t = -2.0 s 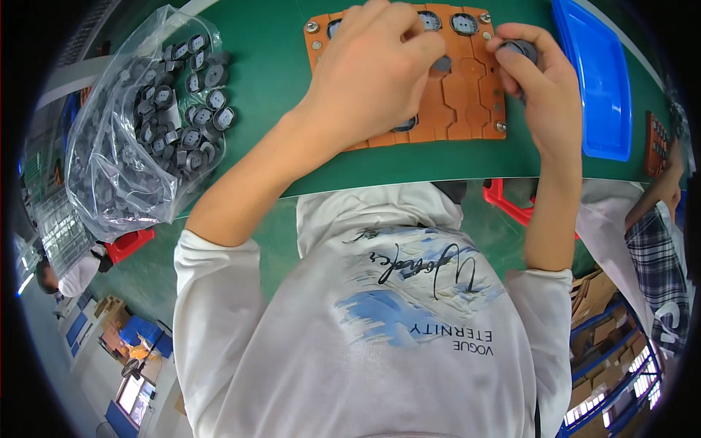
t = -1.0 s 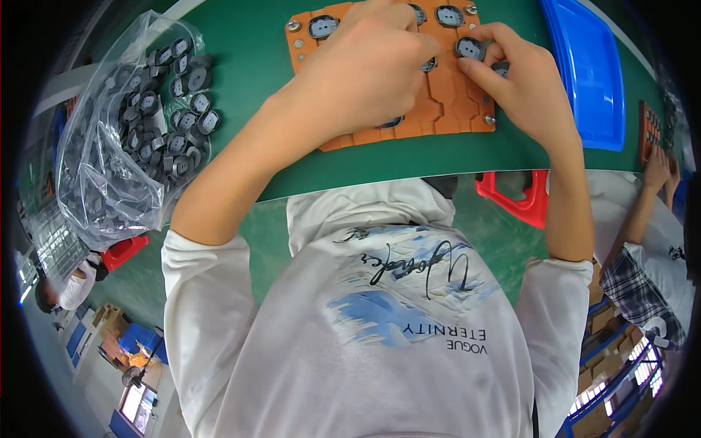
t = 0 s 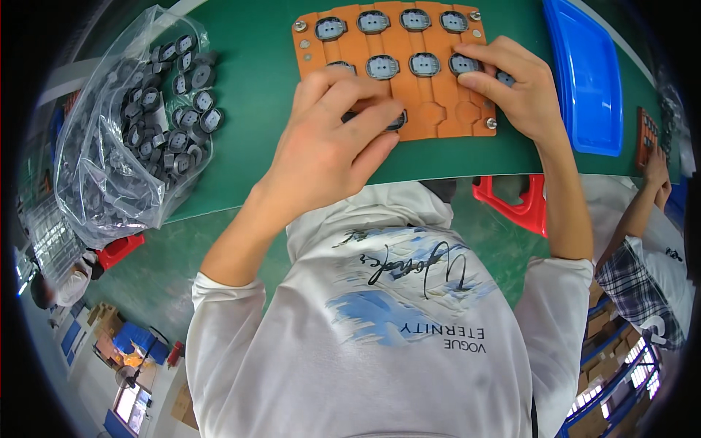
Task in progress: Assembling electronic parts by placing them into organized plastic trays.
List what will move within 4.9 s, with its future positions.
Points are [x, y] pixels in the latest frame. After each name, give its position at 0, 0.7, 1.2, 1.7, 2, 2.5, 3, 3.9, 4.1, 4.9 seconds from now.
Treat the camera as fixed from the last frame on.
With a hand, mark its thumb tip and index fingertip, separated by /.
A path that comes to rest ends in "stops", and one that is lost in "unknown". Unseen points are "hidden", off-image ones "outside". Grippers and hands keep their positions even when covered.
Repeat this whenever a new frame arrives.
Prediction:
small gray plastic part: hidden [485, 106] [429, 116] [436, 115] [437, 115] [434, 114] stops
small gray plastic part: hidden [498, 140] [516, 76] [510, 66] [508, 75] [500, 84] [512, 90] [474, 120] [473, 119] hidden
left hand: [383, 138]/[399, 103] [462, 120]/[479, 94] [414, 134]/[439, 113] [415, 123]/[443, 105] [421, 119]/[443, 101] [428, 122]/[439, 108] [403, 114]/[412, 83] [326, 131]/[307, 96] [329, 132]/[310, 97] [427, 112]/[401, 21]
right hand: [468, 80]/[460, 50] [533, 64]/[445, 41] [503, 81]/[515, 45] [502, 69]/[508, 46] [501, 70]/[516, 52] [502, 76]/[508, 54] [511, 103]/[498, 73] [481, 124]/[480, 102] [483, 122]/[481, 102] [423, 154]/[453, 47]

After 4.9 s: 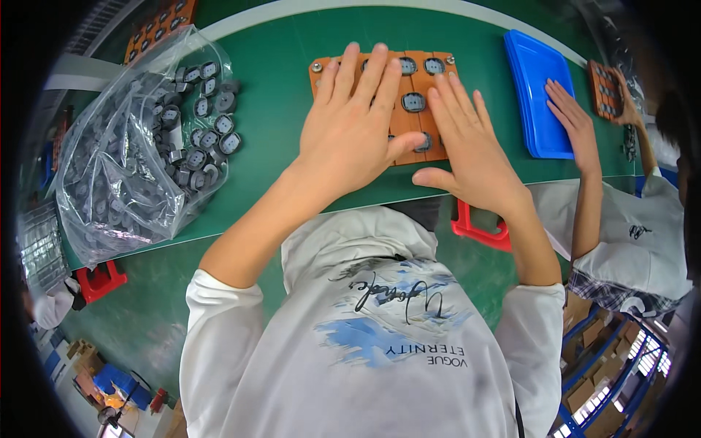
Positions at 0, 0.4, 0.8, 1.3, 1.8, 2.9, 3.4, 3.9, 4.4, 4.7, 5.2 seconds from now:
orange fixture board: [388, 107] [388, 107] [385, 92] outside outside outside hidden hidden hidden hidden hidden
blue plastic tray: [542, 95] [542, 95] [542, 95] [542, 95] [542, 95] [433, 98] [412, 116] [405, 115] stops
handful of gray plastic parts: hidden hidden hidden hidden hidden [212, 75] [450, 110] [441, 147] stops
handful of gray plastic parts: hidden hidden hidden hidden hidden hidden [189, 74] [224, 70] [375, 97] [388, 130] [388, 130]
small gray plastic part: hidden hidden hidden hidden hidden hidden hidden hidden hidden [365, 80] [390, 79]
left hand: [415, 142]/[395, 66] [414, 132]/[382, 52] [349, 101]/[299, 59] outside [274, 81]/[230, 63] [225, 82]/[219, 79] [415, 117]/[434, 80] [250, 71]/[227, 59] [416, 120]/[427, 97] [359, 108]/[363, 88] [347, 97]/[353, 81]
right hand: [413, 179]/[434, 86] [415, 145]/[444, 61] [452, 95]/[462, 69] outside [513, 74]/[540, 63] [491, 62]/[478, 41] [449, 66]/[427, 44] [454, 88]/[464, 49] [435, 65]/[418, 39] [379, 82]/[357, 67] [401, 92]/[391, 72]

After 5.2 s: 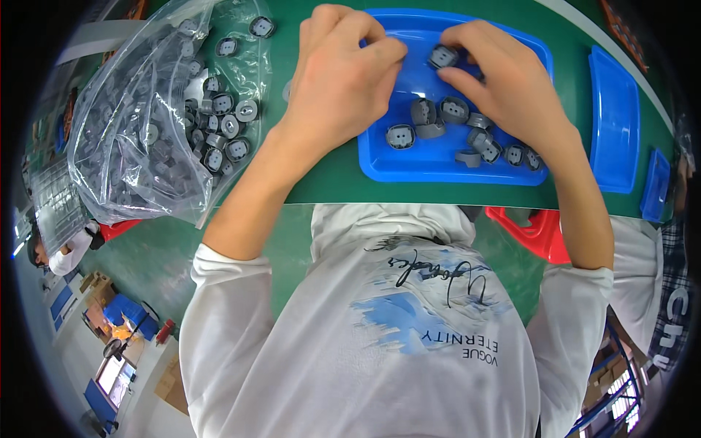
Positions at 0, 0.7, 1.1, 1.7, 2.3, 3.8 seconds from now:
small gray plastic part: hidden [397, 50] [393, 60] [385, 36] stops
small gray plastic part: [442, 56] [428, 54] [418, 46] [413, 37] stops
small gray plastic part: [400, 137] [400, 137] [400, 137] [400, 137] [387, 107] [383, 60]
small gray plastic part: [453, 109] [453, 109] [453, 109] [453, 109] [442, 104] [415, 60]
left hand: [390, 68]/[399, 53] [390, 55]/[394, 44] [391, 68]/[395, 50] [386, 47]/[397, 14] [383, 130]/[404, 111] [400, 134]/[418, 122]
right hand: [452, 73]/[444, 48] [449, 68]/[439, 52] [439, 61]/[429, 45] [430, 52]/[426, 37] [445, 120]/[436, 88] [475, 115]/[472, 94]

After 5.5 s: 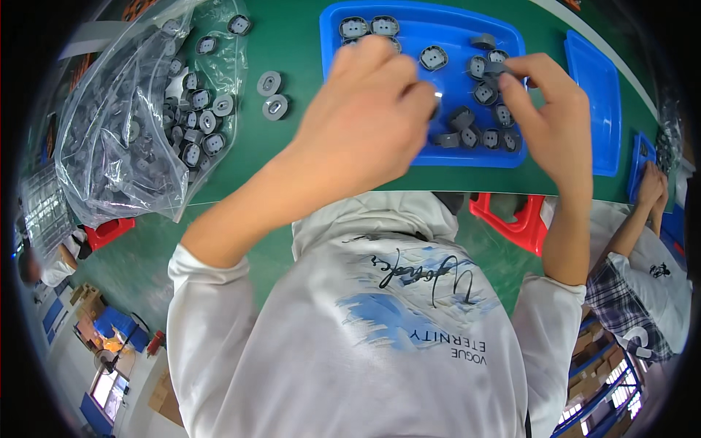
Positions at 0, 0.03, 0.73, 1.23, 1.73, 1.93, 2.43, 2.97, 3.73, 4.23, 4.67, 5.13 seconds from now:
small gray plastic part: [432, 107] [414, 111] [368, 101] [364, 97] stops
small gray plastic part: [497, 69] [500, 69] [395, 101] [393, 96] stops
small gray plastic part: hidden hidden hidden hidden hidden hidden [405, 140] [439, 137] [371, 128] [370, 118] [362, 124] [362, 124]
small gray plastic part: [433, 58] [433, 58] [433, 58] [430, 57] [464, 80] [474, 83] [445, 118] [494, 116] [397, 126] [393, 121] stops
left hand: [415, 124]/[432, 93] [397, 127]/[415, 95] [357, 119]/[367, 105] [362, 116]/[374, 98] [417, 123]/[431, 106] [440, 143]/[447, 130] [386, 137]/[390, 129] [425, 134]/[424, 129] [361, 131]/[368, 112] [354, 110]/[364, 81] [483, 48]/[481, 41] [436, 43]/[433, 39]
right hand: [496, 82]/[497, 74] [502, 82]/[501, 71] [406, 120]/[411, 95] [430, 91]/[433, 58] [483, 93]/[476, 60] [493, 105]/[490, 67] [460, 127]/[452, 101] [495, 134]/[503, 103] [413, 130]/[410, 111] [417, 127]/[428, 107] [491, 66]/[496, 48] [474, 59]/[481, 42]

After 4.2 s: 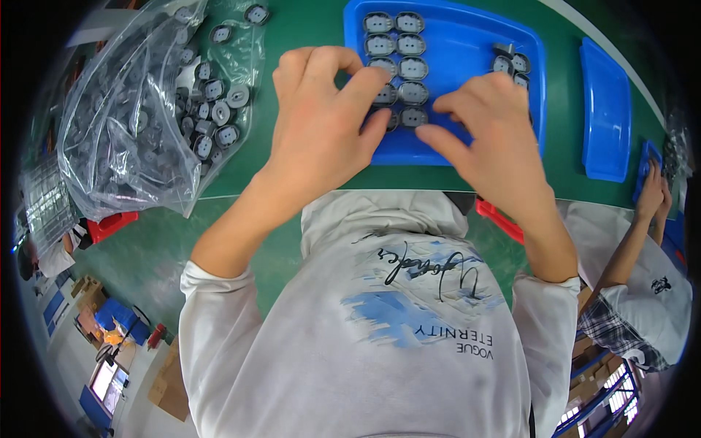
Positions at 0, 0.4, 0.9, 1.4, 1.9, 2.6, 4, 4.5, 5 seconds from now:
small gray plastic part: hidden hidden [459, 45] [458, 40] [445, 32] [437, 30] hidden [436, 29] [436, 29]
small gray plastic part: hidden hidden [489, 55] [479, 45] [487, 54] [462, 33] hidden [465, 34] [465, 34]
left hand: [371, 110]/[384, 80] [501, 52]/[498, 44] [455, 45]/[452, 40] [456, 47]/[449, 34] [445, 42]/[438, 33] [425, 40]/[428, 27] [498, 50]/[491, 47] [501, 111]/[503, 90] [508, 83]/[507, 69]
right hand: [434, 129]/[446, 109] [507, 70]/[512, 51] [490, 62]/[497, 45] [483, 63]/[483, 45] [485, 66]/[496, 55] [465, 50]/[468, 36] [519, 77]/[529, 69] [514, 60]/[526, 62] [520, 67]/[527, 59]

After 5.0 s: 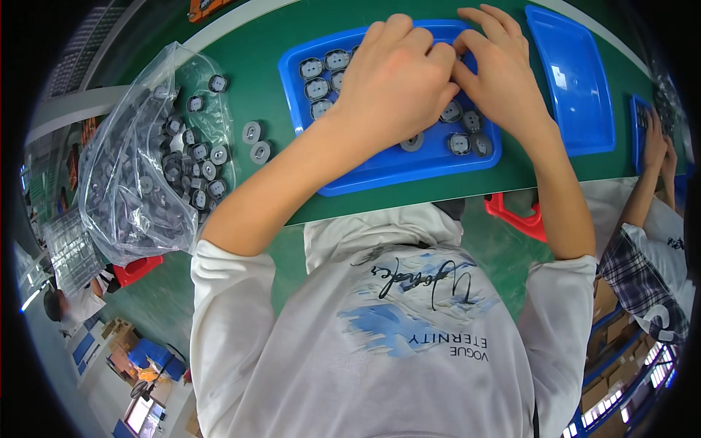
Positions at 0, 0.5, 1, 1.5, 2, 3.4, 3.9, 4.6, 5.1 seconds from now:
small gray plastic part: [412, 140] [412, 140] [412, 140] [412, 140] [416, 134] hidden [384, 79] hidden hidden
small gray plastic part: [428, 114] [428, 114] [428, 114] [428, 114] [445, 111] [417, 85] [401, 75] hidden hidden
left hand: [449, 82]/[443, 68] [439, 57]/[429, 53] [430, 57]/[427, 55] [428, 47]/[425, 43] [412, 140]/[421, 110] [396, 106]/[394, 100] [377, 93]/[376, 87] [413, 92]/[420, 76] [432, 94]/[428, 87]
right hand: [461, 61]/[468, 50] [461, 58]/[460, 45] [470, 65]/[461, 53] [460, 59]/[451, 45] [462, 116]/[454, 99] [435, 95]/[427, 82] [419, 87]/[411, 77] [495, 73]/[495, 58] [469, 124]/[481, 107]

